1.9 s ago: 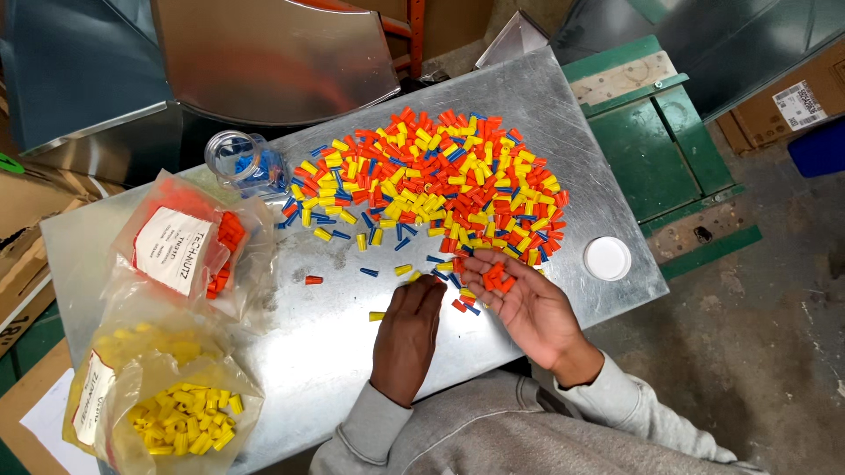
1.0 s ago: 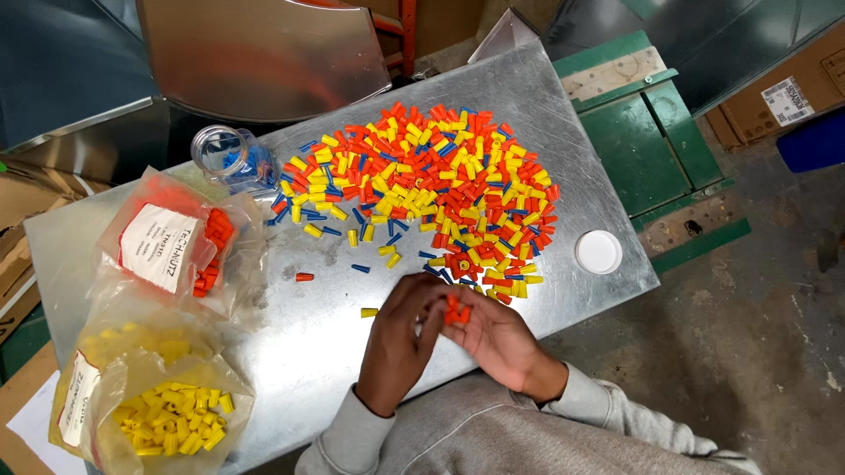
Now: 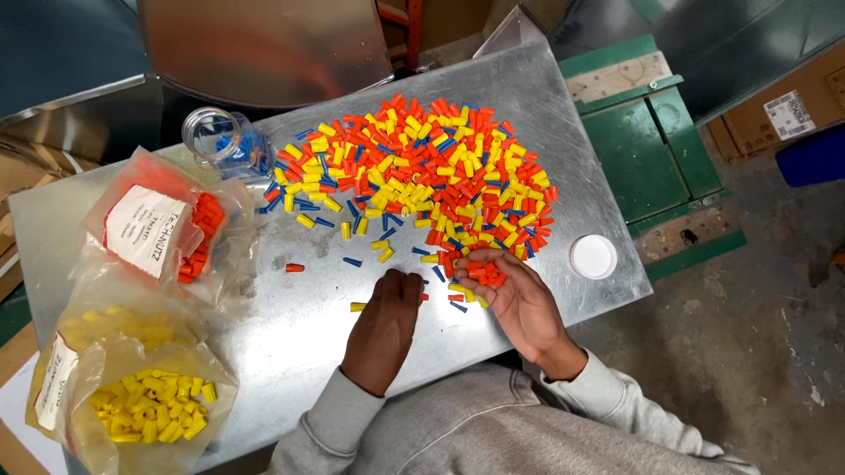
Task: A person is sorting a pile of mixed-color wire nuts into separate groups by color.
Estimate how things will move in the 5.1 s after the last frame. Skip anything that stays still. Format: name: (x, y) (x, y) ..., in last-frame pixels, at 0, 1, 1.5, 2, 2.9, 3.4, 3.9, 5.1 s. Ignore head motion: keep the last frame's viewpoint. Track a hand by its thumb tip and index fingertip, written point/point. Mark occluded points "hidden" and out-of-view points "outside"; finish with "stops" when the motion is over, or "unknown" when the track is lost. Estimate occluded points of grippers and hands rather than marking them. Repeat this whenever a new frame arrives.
handful of orange wire nuts: (485, 273) (494, 278) (477, 282) (461, 280) (382, 260) (311, 273) (278, 271) hidden
left hand: (411, 298)/(417, 286) (446, 265)/(453, 241) (426, 257)/(433, 234) (421, 247)/(423, 237) (367, 265)/(369, 254) (327, 263)/(323, 243) (276, 264)/(249, 245) (237, 277)/(232, 252)
right hand: (500, 259)/(471, 253) (510, 258)/(483, 257) (489, 261)/(466, 266) (470, 263)/(448, 266) (382, 236)/(369, 248) (316, 234)/(310, 245) (282, 244)/(275, 249) (352, 225)/(333, 219)

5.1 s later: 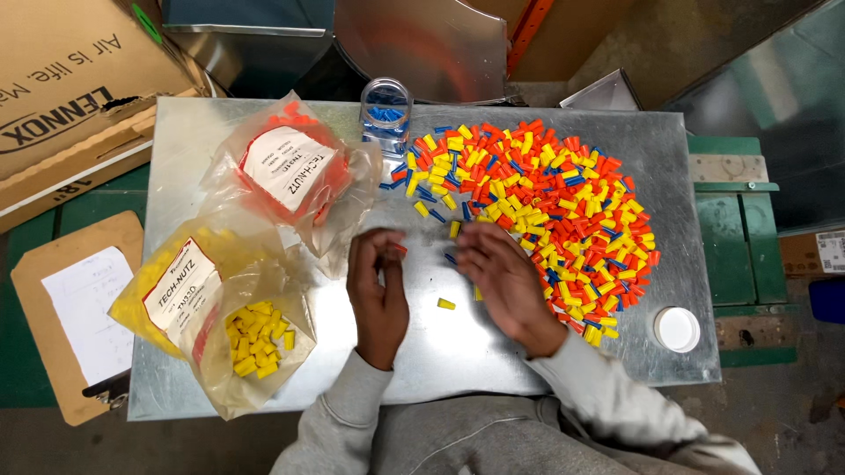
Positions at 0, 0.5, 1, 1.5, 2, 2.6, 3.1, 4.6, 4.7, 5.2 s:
few yellow wire nuts: hidden hidden (536, 340) (528, 322) (530, 320) (482, 336) (341, 375) hidden hidden hidden
pinch of yellow wire nuts: hidden hidden hidden hidden hidden (381, 337) (238, 336) hidden hidden hidden
left hand: (383, 247)/(389, 223) (426, 269)/(444, 252) (492, 305)/(500, 283) (535, 307)/(542, 287) (489, 264)/(498, 245) (392, 347)/(388, 335) (234, 384)/(228, 351) (459, 230)/(460, 218) (458, 231)/(460, 222) (462, 218)/(457, 198)
right hand: (486, 232)/(466, 220) (450, 320)/(442, 301) (539, 327)/(512, 314) (554, 306)/(516, 287) (559, 300)/(525, 290) (499, 317)/(470, 311) (341, 353)/(314, 358) (472, 242)/(471, 240) (470, 243)/(471, 242) (525, 227)/(487, 222)

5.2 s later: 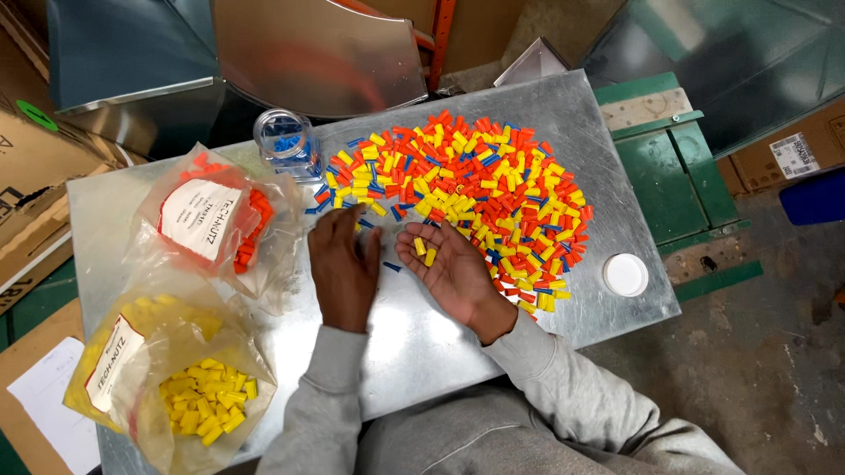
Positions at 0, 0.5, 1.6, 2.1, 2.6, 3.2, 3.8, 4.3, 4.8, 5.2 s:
handful of yellow wire nuts: (425, 251) (420, 250) (424, 261) (427, 273) (429, 276) (378, 338) hidden hidden hidden hidden
left hand: (376, 229)/(367, 211) (398, 223)/(389, 209) (365, 206)/(365, 178) (367, 205)/(377, 183) (380, 217)/(391, 203) (380, 355)/(375, 334) (299, 453)/(314, 457) (363, 292)/(362, 280) (414, 233)/(426, 218) (466, 218)/(470, 189)
right hand: (447, 220)/(411, 224) (436, 221)/(404, 219) (430, 243)/(404, 237) (430, 253)/(404, 247) (433, 259)/(407, 253) (371, 309)/(350, 317) (218, 340)/(200, 351) (440, 289)/(427, 279) (490, 258)/(470, 245) (513, 229)/(488, 216)

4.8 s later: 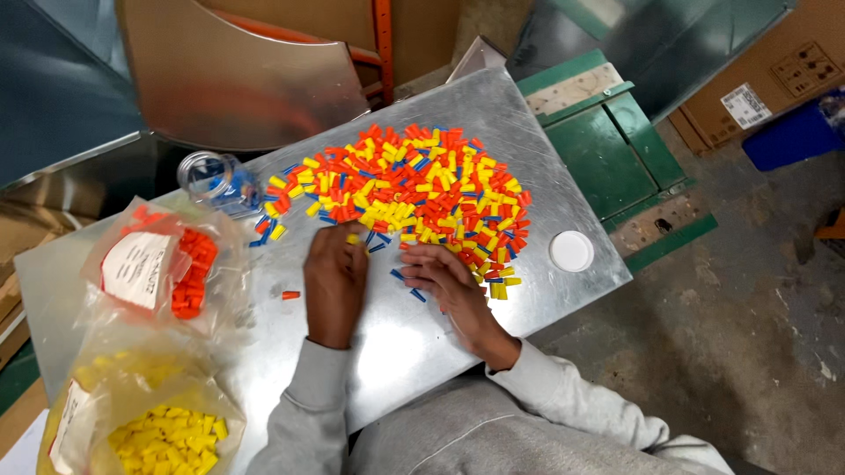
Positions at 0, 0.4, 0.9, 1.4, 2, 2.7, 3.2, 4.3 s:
small handful of yellow wire nuts: hidden (435, 249) (445, 243) (434, 253) (395, 239) (298, 332) (179, 445) hidden
left hand: (354, 247)/(362, 231) (403, 225)/(402, 196) (410, 228)/(423, 209) (392, 211)/(393, 196) (391, 236)/(401, 221) (263, 344)/(270, 317) outside (361, 250)/(366, 235)
right hand: (426, 259)/(409, 250) (449, 227)/(426, 219) (458, 226)/(439, 218) (446, 236)/(429, 231) (410, 214)/(383, 213) (293, 308)/(272, 308) (178, 420)/(155, 454) (473, 276)/(464, 267)

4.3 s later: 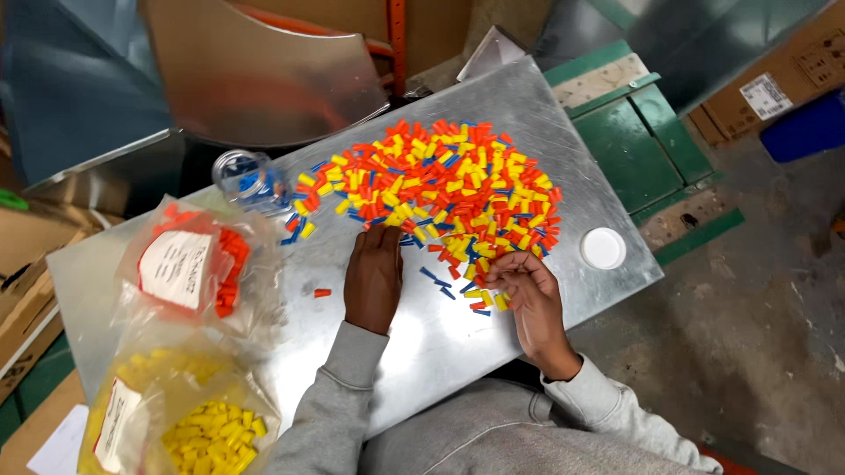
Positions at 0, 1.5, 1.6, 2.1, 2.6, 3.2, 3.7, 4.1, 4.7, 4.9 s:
large handful of yellow wire nuts: hidden (519, 268) (516, 268) (494, 269) (508, 258) (493, 267) (479, 268) (486, 263) (516, 259) (533, 261)
left hand: (395, 248)/(400, 233) (451, 274)/(478, 248) (447, 272)/(471, 246) (464, 256)/(470, 232) (436, 247)/(437, 223) (423, 246)/(442, 225) (470, 258)/(469, 234) (420, 239)/(428, 222) (488, 230)/(498, 211) (481, 240)/(496, 225)
right hand: (508, 273)/(498, 264) (517, 257)/(505, 251) (515, 256)/(502, 249) (500, 245)/(475, 240) (514, 243)/(491, 234) (499, 253)/(477, 246) (489, 248)/(461, 241) (498, 244)/(470, 236) (526, 243)/(499, 232) (547, 244)/(518, 235)

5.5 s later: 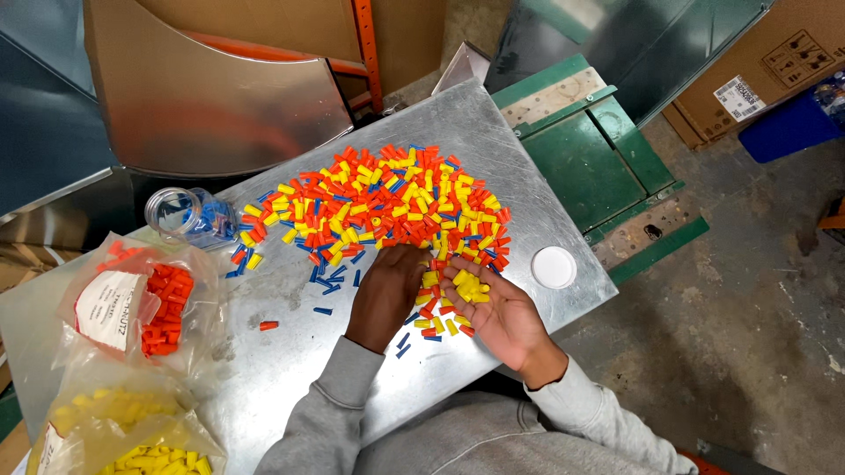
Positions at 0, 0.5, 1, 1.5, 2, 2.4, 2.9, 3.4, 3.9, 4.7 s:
large handful of yellow wire nuts: (470, 286) (476, 301) (482, 288) (486, 291) (476, 285) (488, 289) (487, 307) (484, 307) (500, 304) (479, 319)
left hand: (425, 267)/(430, 249) (406, 289)/(422, 260) (447, 256)/(446, 229) (444, 255)/(456, 230) (455, 285)/(461, 258) (422, 310)/(428, 292) (415, 314)/(428, 283) (467, 303)/(471, 287) (453, 307)/(464, 286) (421, 307)/(427, 282)
right hand: (482, 269)/(456, 259) (486, 282)/(460, 273) (495, 270)/(468, 258) (503, 267)/(475, 262) (493, 266)/(463, 257) (503, 272)/(476, 259) (501, 288)/(473, 279) (496, 288)/(470, 277) (516, 284)/(487, 274) (490, 300)/(463, 289)

